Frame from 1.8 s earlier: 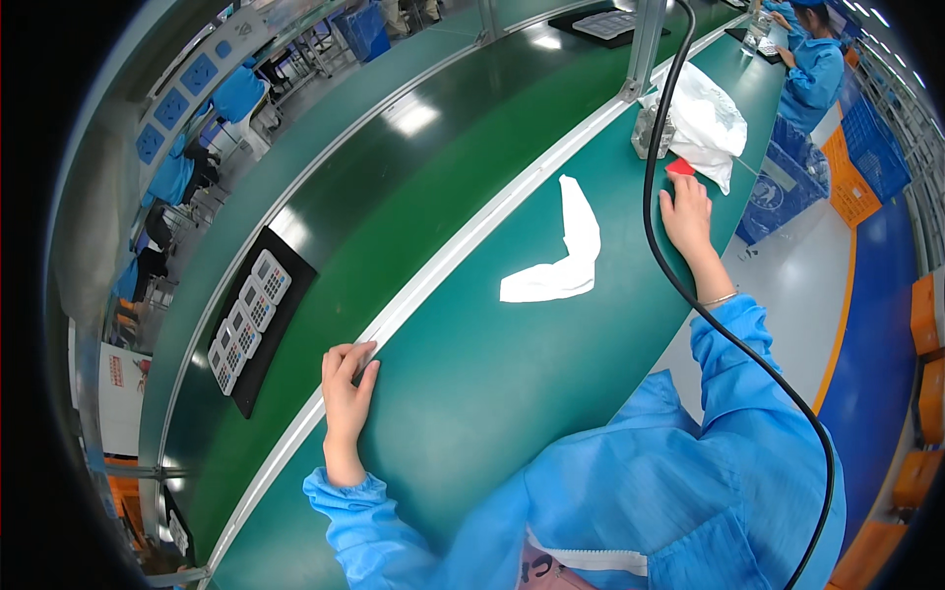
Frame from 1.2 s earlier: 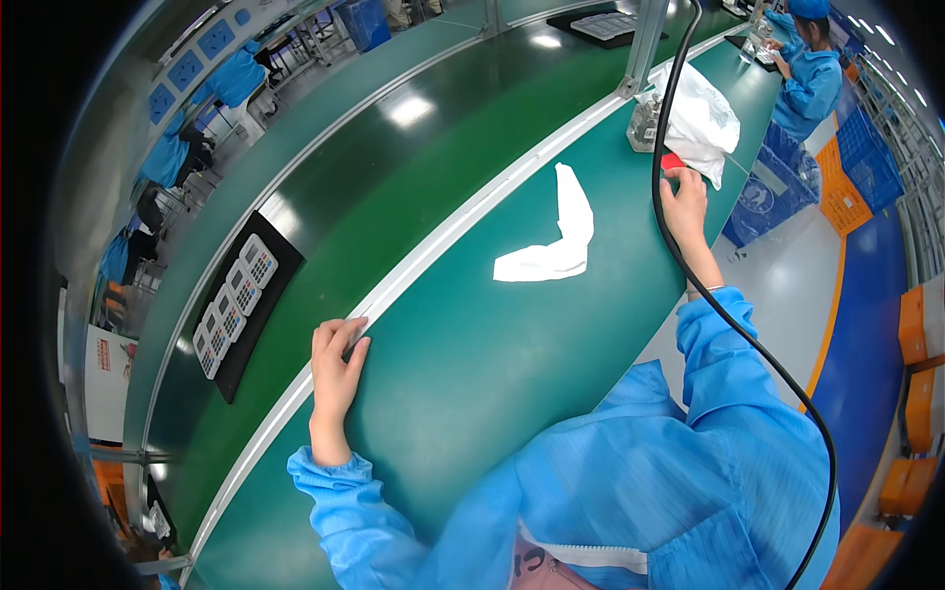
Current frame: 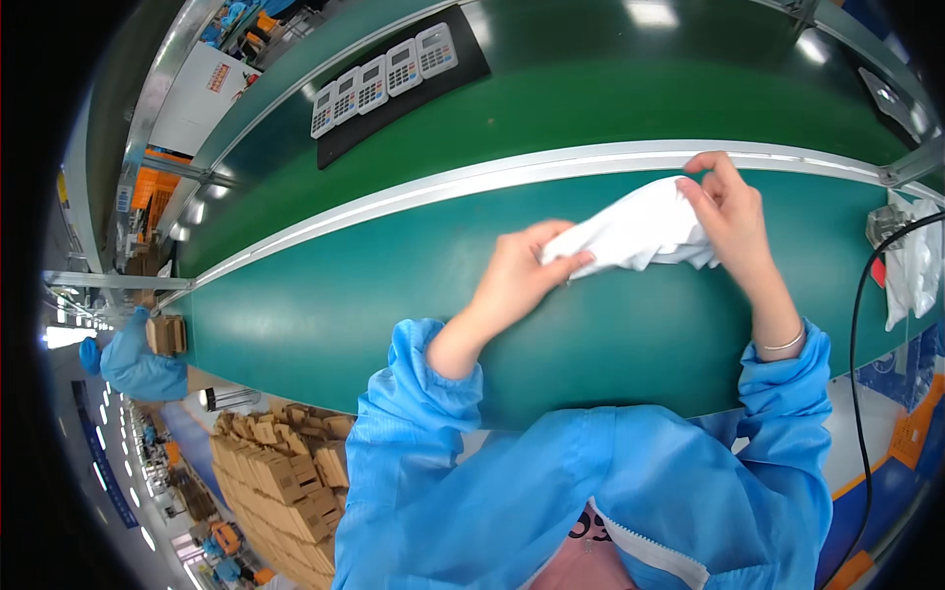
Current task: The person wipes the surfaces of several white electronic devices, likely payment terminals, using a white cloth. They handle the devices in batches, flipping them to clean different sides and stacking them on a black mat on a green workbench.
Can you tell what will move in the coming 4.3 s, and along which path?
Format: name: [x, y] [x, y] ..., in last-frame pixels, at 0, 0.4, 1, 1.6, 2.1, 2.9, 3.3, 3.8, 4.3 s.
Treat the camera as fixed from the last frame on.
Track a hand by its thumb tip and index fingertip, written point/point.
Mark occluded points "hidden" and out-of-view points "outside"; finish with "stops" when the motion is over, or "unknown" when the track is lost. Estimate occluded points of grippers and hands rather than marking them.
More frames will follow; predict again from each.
white wiping cloth: [642, 229] [664, 221] [667, 216] [748, 175] [905, 227] [890, 199] hidden hidden hidden
left hand: [585, 263]/[582, 239] [590, 223]/[590, 215] [620, 178]/[619, 186] [663, 211]/[658, 183] [626, 191]/[623, 162] [677, 232]/[690, 212] [694, 244]/[701, 227] [647, 181]/[644, 176] unknown
right hand: [684, 186]/[691, 174] [727, 175]/[736, 168] [710, 220]/[711, 201] [778, 190]/[776, 162] [918, 249]/[920, 246] [901, 222]/[895, 213] [910, 202]/[911, 186] [668, 161]/[674, 157] [675, 163]/[665, 145]

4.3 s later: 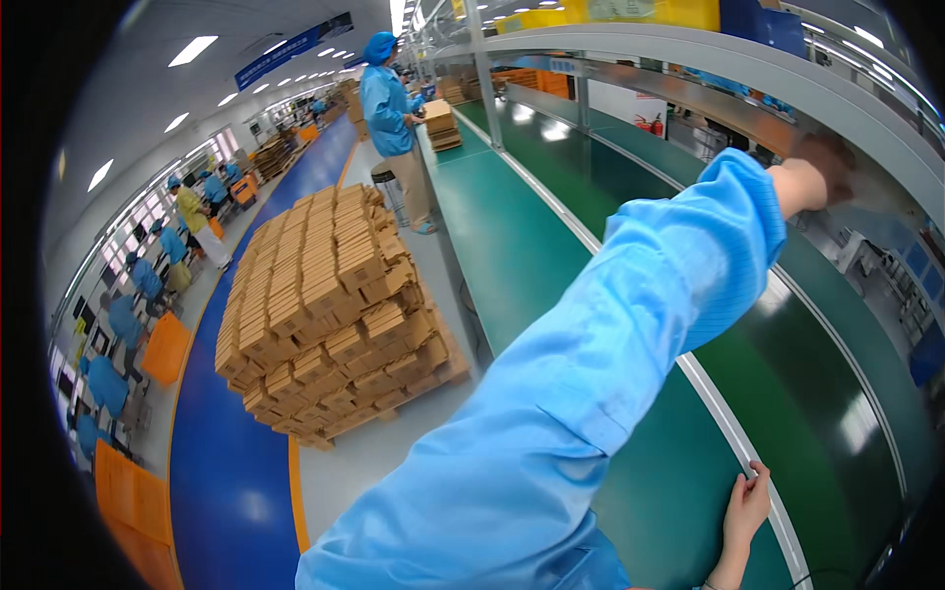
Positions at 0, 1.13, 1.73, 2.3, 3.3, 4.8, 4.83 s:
left hand: [851, 192]/[851, 165] [841, 185]/[841, 176] [828, 178]/[820, 161] [821, 156]/[816, 148] [839, 161]/[837, 157] [833, 247]/[850, 192] [824, 277]/[846, 228]
right hand: [743, 480]/[752, 466] [744, 485]/[748, 477] [727, 477]/[732, 472] unknown

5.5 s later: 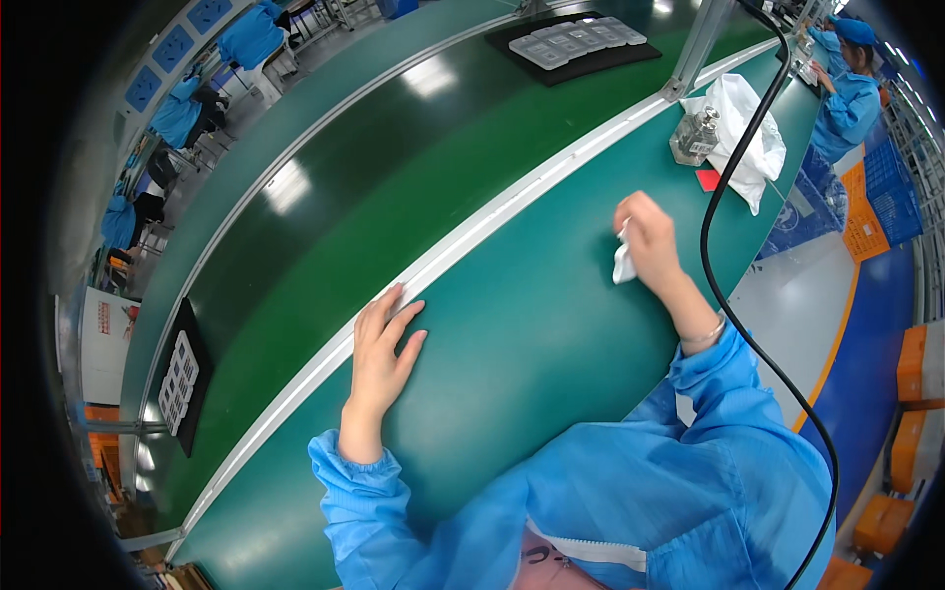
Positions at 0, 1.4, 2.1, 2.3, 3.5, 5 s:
white wiping cloth: [625, 258] [659, 185] stops
black foam mat: [573, 47] [573, 47] [573, 47] [573, 47] [516, 116] [446, 356]
left hand: [417, 337]/[414, 307] [423, 331]/[422, 301] [418, 337]/[418, 306] [423, 335]/[421, 305] [375, 279]/[381, 276] [345, 467]/[338, 451]
right hand: [625, 223]/[619, 226] [704, 170]/[712, 162] [721, 156]/[720, 157] [641, 155]/[640, 147] [553, 166]/[557, 156] [560, 274]/[550, 261]

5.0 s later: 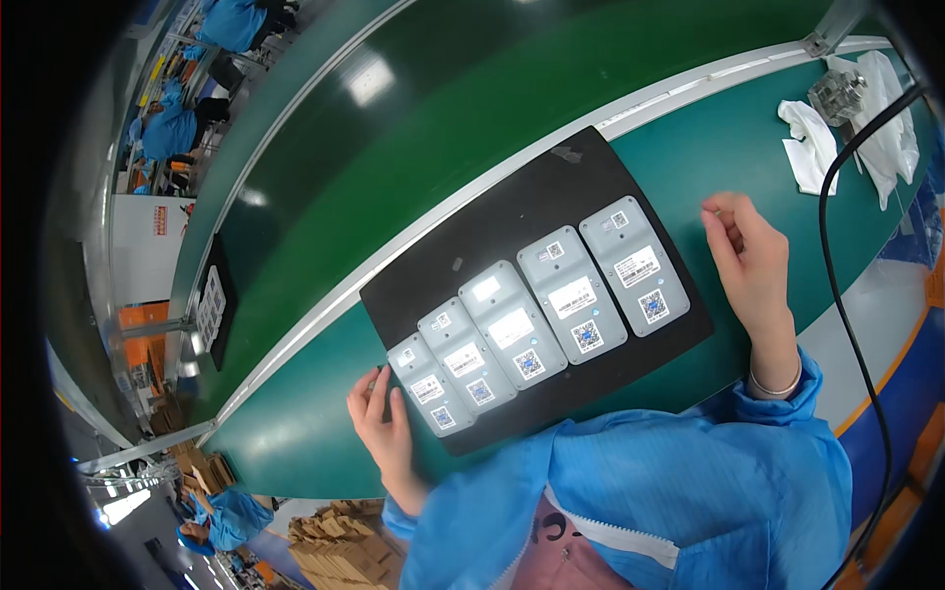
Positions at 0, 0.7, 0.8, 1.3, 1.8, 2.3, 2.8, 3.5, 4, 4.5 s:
black foam mat: [529, 288] [529, 288] [529, 288] [529, 288] [529, 288] [529, 288] [529, 288] [529, 288] [539, 303] [562, 288]
white payment terminal: [428, 386] [423, 403] [422, 403] [421, 400] [414, 364] stops
white payment terminal: [635, 265] [654, 299] [654, 299] [653, 300] [652, 301] [653, 303] [650, 304] [653, 295] [649, 282] [649, 282]
left hand: [390, 389]/[386, 370] [395, 398]/[389, 377] [395, 397]/[389, 376] [397, 403]/[384, 379] [498, 431]/[451, 385] [573, 386]/[601, 357] [562, 390]/[590, 361] [574, 379]/[600, 349] [513, 408]/[537, 384] [477, 431]/[437, 367]
right hand: [702, 226]/[695, 207] [667, 278]/[671, 234] [677, 270]/[673, 231] [688, 266]/[670, 226] [697, 259]/[688, 200] [688, 364]/[642, 234] [716, 237]/[711, 220] [708, 367]/[645, 263] [706, 220]/[685, 191] [711, 165]/[697, 149]

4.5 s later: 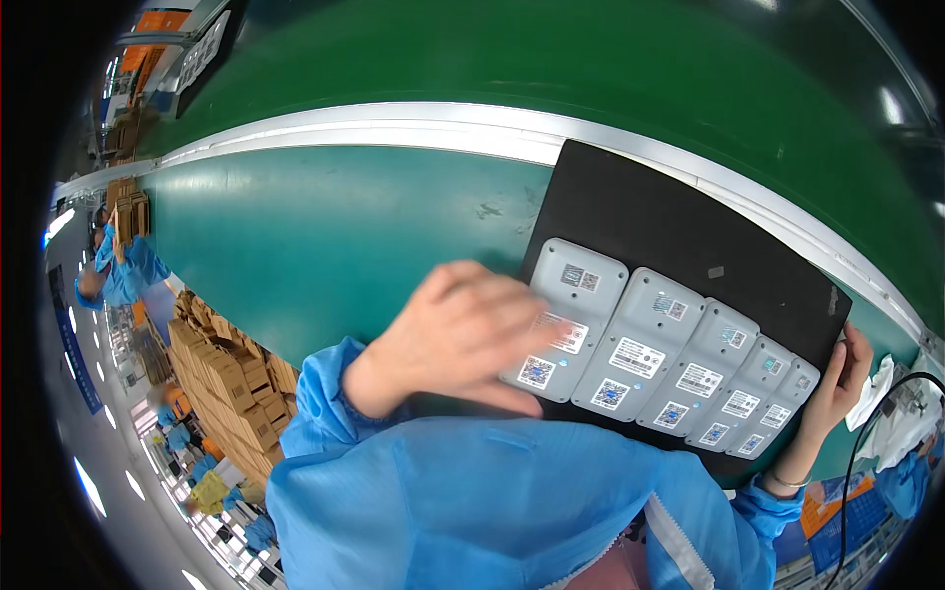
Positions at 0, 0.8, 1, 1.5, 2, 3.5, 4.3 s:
white payment terminal: [563, 322] [572, 328] [570, 334] [568, 334] [568, 334] [654, 380] [705, 438]
white payment terminal: [638, 348] [638, 348] [638, 348] [638, 348] [638, 348] [673, 374] hidden
white payment terminal: [777, 410] [777, 410] [777, 410] [777, 410] [777, 410] [740, 394] hidden
left hand: [541, 412]/[561, 326] [532, 395]/[545, 290] [526, 402]/[543, 296] [471, 248]/[485, 216] [457, 225]/[460, 221] [632, 413]/[677, 329] [675, 395]/[681, 267]
right hand: [841, 346]/[845, 327] [842, 336]/[847, 313] [841, 332]/[845, 310] [841, 328]/[845, 306] [847, 336]/[850, 324] [697, 415]/[746, 363] [651, 472]/[770, 387]

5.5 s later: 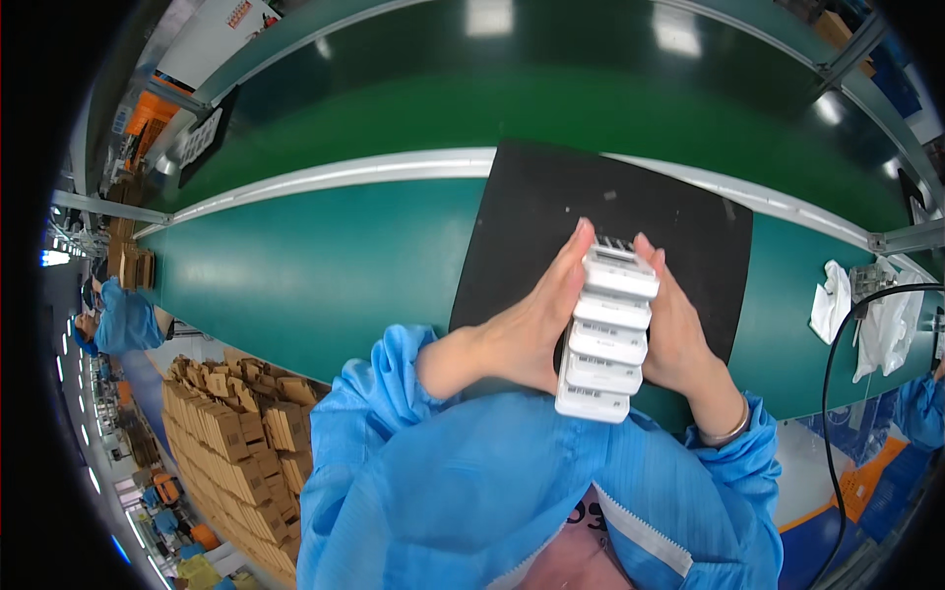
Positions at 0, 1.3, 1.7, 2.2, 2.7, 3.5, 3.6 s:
white payment terminal: [595, 398] [606, 317] [634, 319] [583, 337] [581, 289] [678, 289] [698, 285]
white payment terminal: [604, 373] [605, 297] [630, 307] [586, 314] [565, 269] [643, 277] [643, 277]
white payment terminal: [608, 344] [613, 268] [637, 282] [588, 290] [558, 249] [611, 269] [611, 269]
white payment terminal: [613, 311] [614, 245] [642, 260] [592, 268] [547, 226] [570, 261] [569, 262]
white payment terminal: [620, 276] [630, 221] [654, 232] [593, 241] [539, 207] [540, 275] [522, 271]
left hand: [596, 393]/[582, 256] [542, 202]/[573, 182] [579, 287]/[568, 170] [530, 339]/[554, 223] [553, 315]/[472, 209] [548, 343]/[547, 212] [528, 338]/[530, 209]
right hand: [603, 340]/[655, 244] [616, 348]/[668, 233] [639, 351]/[716, 237] [618, 330]/[623, 192] [671, 242]/[680, 193] [648, 346]/[670, 226] [670, 346]/[692, 226]

